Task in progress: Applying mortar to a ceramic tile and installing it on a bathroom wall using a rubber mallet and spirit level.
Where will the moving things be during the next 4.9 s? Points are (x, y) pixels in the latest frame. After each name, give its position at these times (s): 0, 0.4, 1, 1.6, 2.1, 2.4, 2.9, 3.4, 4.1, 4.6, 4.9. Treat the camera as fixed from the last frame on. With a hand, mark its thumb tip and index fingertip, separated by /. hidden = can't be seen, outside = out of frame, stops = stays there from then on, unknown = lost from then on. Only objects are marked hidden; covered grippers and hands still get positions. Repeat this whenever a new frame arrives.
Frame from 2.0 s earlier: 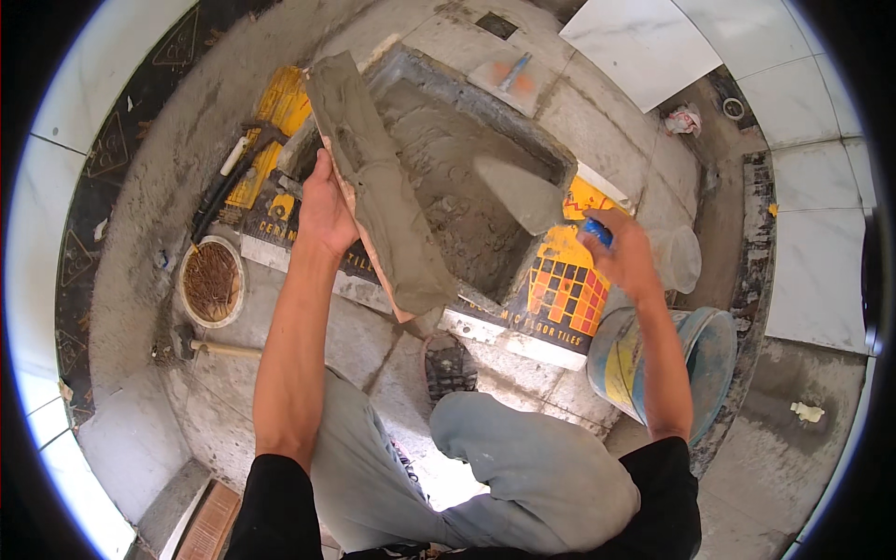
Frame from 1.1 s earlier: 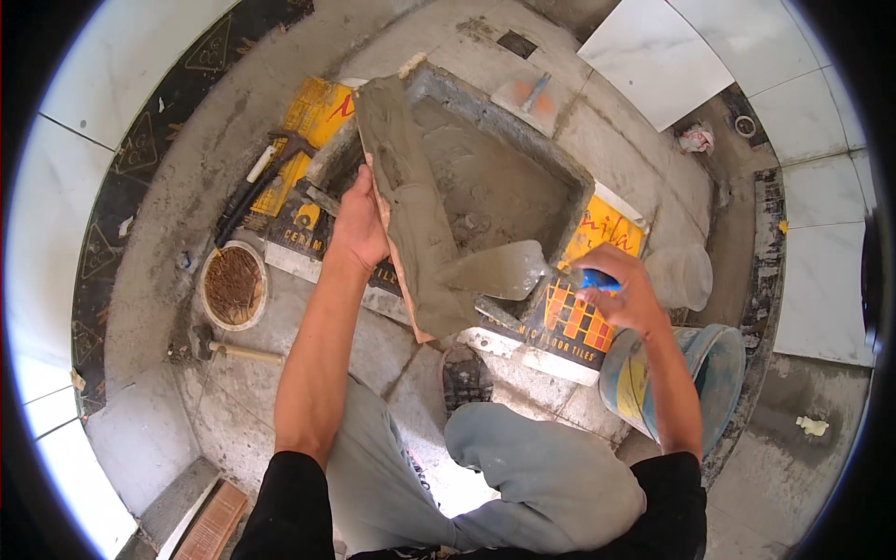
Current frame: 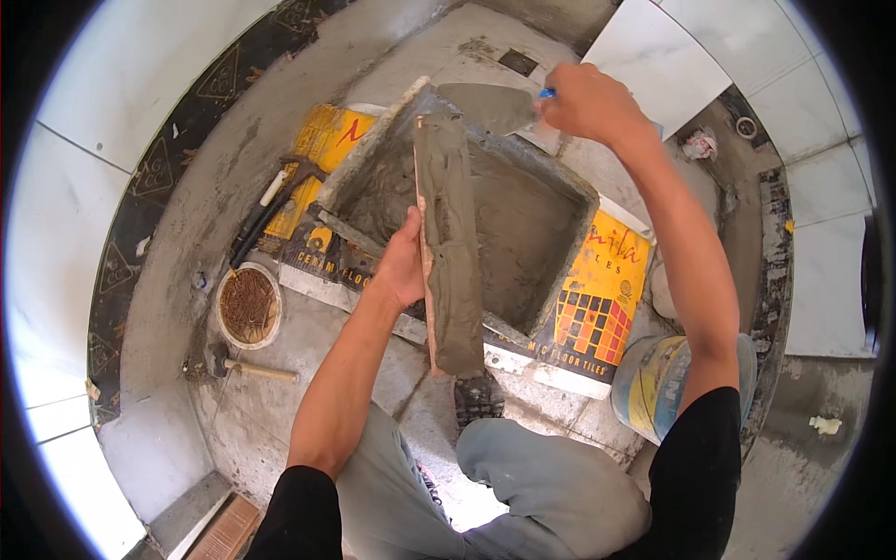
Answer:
narrow white ceramic tile with mortar backing: (449, 245) (445, 247) (451, 249) (398, 194) (399, 203) (403, 220) (405, 230) (404, 231) (400, 232) (396, 234) (391, 231)
blue-handled trowel: (507, 106) (516, 114) (501, 93) (575, 213) (589, 209) (557, 229) (477, 287) (532, 218) (573, 192) (541, 232) (542, 209)
left hand: (415, 206)/(458, 210) (411, 206)/(454, 207) (415, 208)/(455, 210) (353, 188)/(373, 146) (337, 176)/(395, 130) (362, 184)/(409, 145) (375, 198)/(412, 159) (364, 207)/(409, 165) (358, 208)/(404, 168) (356, 208)/(398, 170) (351, 208)/(393, 170)
right hand: (541, 104)/(555, 91) (539, 120)/(552, 103) (532, 98)/(534, 84) (593, 242)/(587, 254) (606, 243)/(597, 246) (607, 274)/(615, 249) (550, 315)/(549, 278) (586, 254)/(591, 225) (614, 217)/(619, 207) (585, 268)/(593, 240) (580, 244)/(589, 217)

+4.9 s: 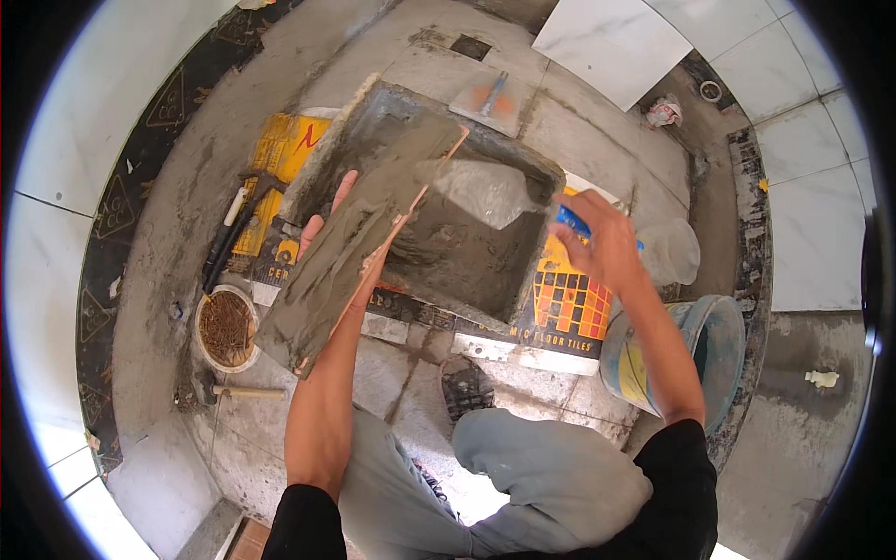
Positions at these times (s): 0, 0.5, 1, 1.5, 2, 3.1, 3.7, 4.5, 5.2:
narrow white ceramic tile with mortar backing: (360, 235) (369, 237) (363, 241) (355, 247) (358, 247) (361, 246) (354, 253) (354, 271) (294, 304)
blue-handled trowel: (511, 196) (534, 165) (469, 274) (410, 357) (481, 210) (504, 153) (503, 208) (336, 292) (529, 120)
left hand: (316, 217)/(355, 172) (323, 217)/(367, 173) (334, 207)/(371, 166) (330, 214)/(358, 171) (328, 214)/(360, 169) (322, 220)/(363, 167) (312, 225)/(348, 167) (325, 234)/(336, 186) (257, 288)/(294, 235)
right hand: (554, 228)/(560, 199) (589, 183)/(591, 174) (554, 276)/(551, 250) (491, 341)/(484, 310) (553, 211)/(559, 190) (580, 157)/(575, 123) (560, 172)/(585, 184) (425, 303)/(429, 248) (568, 160)/(580, 162)

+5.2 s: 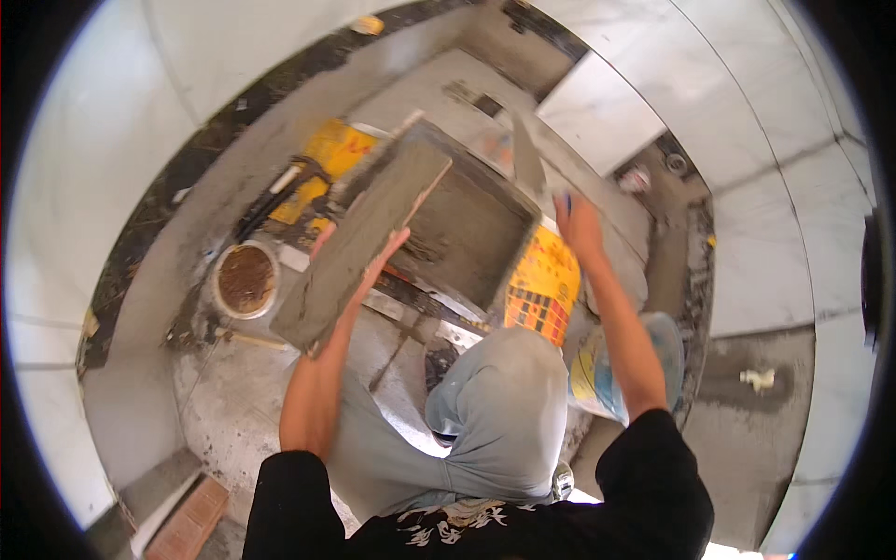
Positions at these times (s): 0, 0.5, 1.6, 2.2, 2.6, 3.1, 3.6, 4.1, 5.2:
narrow white ceramic tile with mortar backing: (361, 241) (219, 486) (204, 540) (138, 508) (61, 358) hidden (48, 349) (46, 383) hidden
blue-handled trowel: (535, 168) (489, 282) hidden hidden hidden hidden hidden hidden hidden
left hand: (340, 221)/(376, 195) (185, 500)/(169, 438) outside/(152, 514) (126, 537)/(140, 540) (208, 489)/(195, 488) unknown
right hand: (556, 197)/(564, 202) (464, 260)/(470, 250) (138, 436)/(110, 417) (95, 411)/(63, 374) (79, 242)/(67, 214) unknown

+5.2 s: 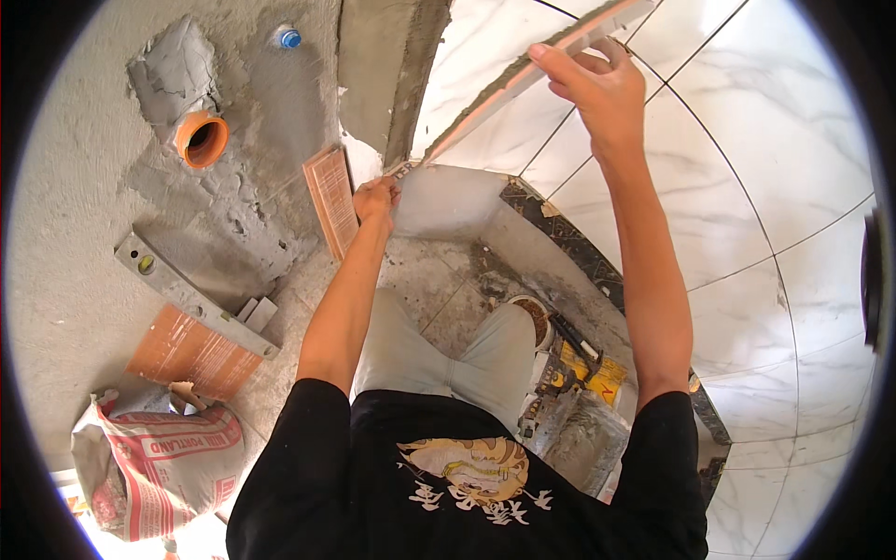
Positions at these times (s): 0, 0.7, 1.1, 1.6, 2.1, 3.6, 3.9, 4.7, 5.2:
narrow white ceramic tile with mortar backing: (518, 78) (462, 75) (462, 75) (454, 77) (439, 76) (422, 56) (413, 67) (413, 77) (428, 64)
left hand: (390, 176)/(388, 178) (390, 177)/(390, 180) (395, 178)/(393, 183) (391, 179)/(386, 179) (392, 181)/(385, 180) outside outside (425, 6)/outside (427, 9)/outside
right hand: (537, 54)/(565, 46) (441, 59)/(508, 40) (446, 58)/(512, 39) (433, 60)/(504, 44) (417, 63)/(487, 46) (387, 66)/(440, 48) (387, 61)/(441, 41) (387, 62)/(444, 39) (401, 174)/(396, 178)

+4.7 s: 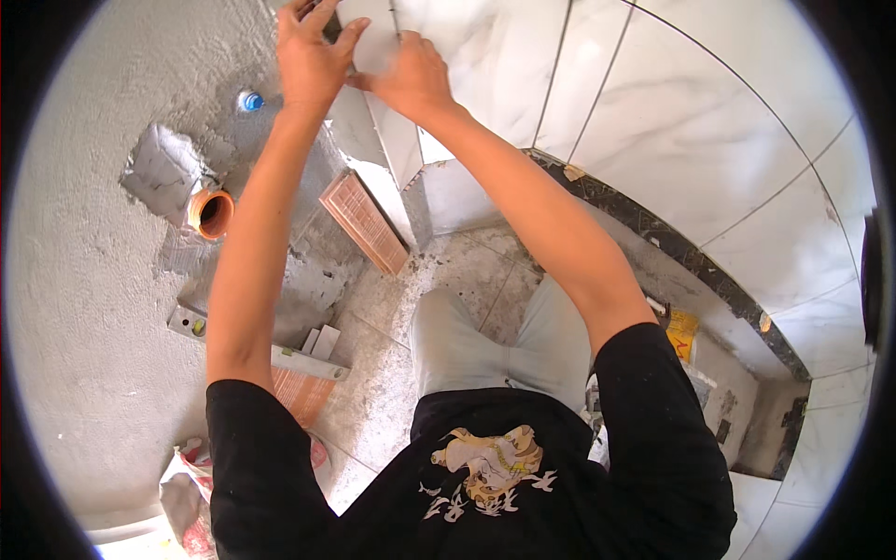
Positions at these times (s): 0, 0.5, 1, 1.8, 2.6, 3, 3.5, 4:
narrow white ceramic tile with mortar backing: (384, 91) (390, 75) (337, 94) (339, 101) (385, 69) (401, 42) (404, 36) (394, 86)
left hand: (360, 24)/outside (364, 25)/outside (334, 31)/(311, 3) (350, 34)/(309, 8) (391, 64)/(333, 29) (404, 59)/(361, 22) (408, 60)/(368, 21) (408, 57)/(345, 20)
right hand: (356, 85)/(402, 42) (420, 179)/(417, 184) (403, 180)/(402, 187) (409, 180)/(406, 188) (437, 161)/(454, 177) outside outside (478, 198)/(477, 192)

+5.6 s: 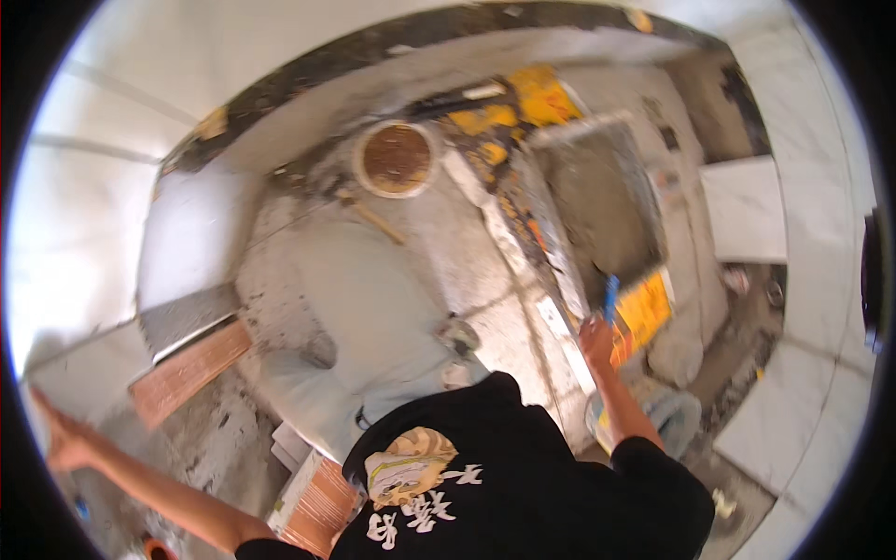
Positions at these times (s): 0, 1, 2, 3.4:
rubber mallet with wooden handle: (361, 210) (355, 163) (171, 295) (168, 308)
right hand: (587, 317)/(590, 317) (371, 208)/(376, 204) (178, 335)/(202, 355) (177, 341)/(206, 359)

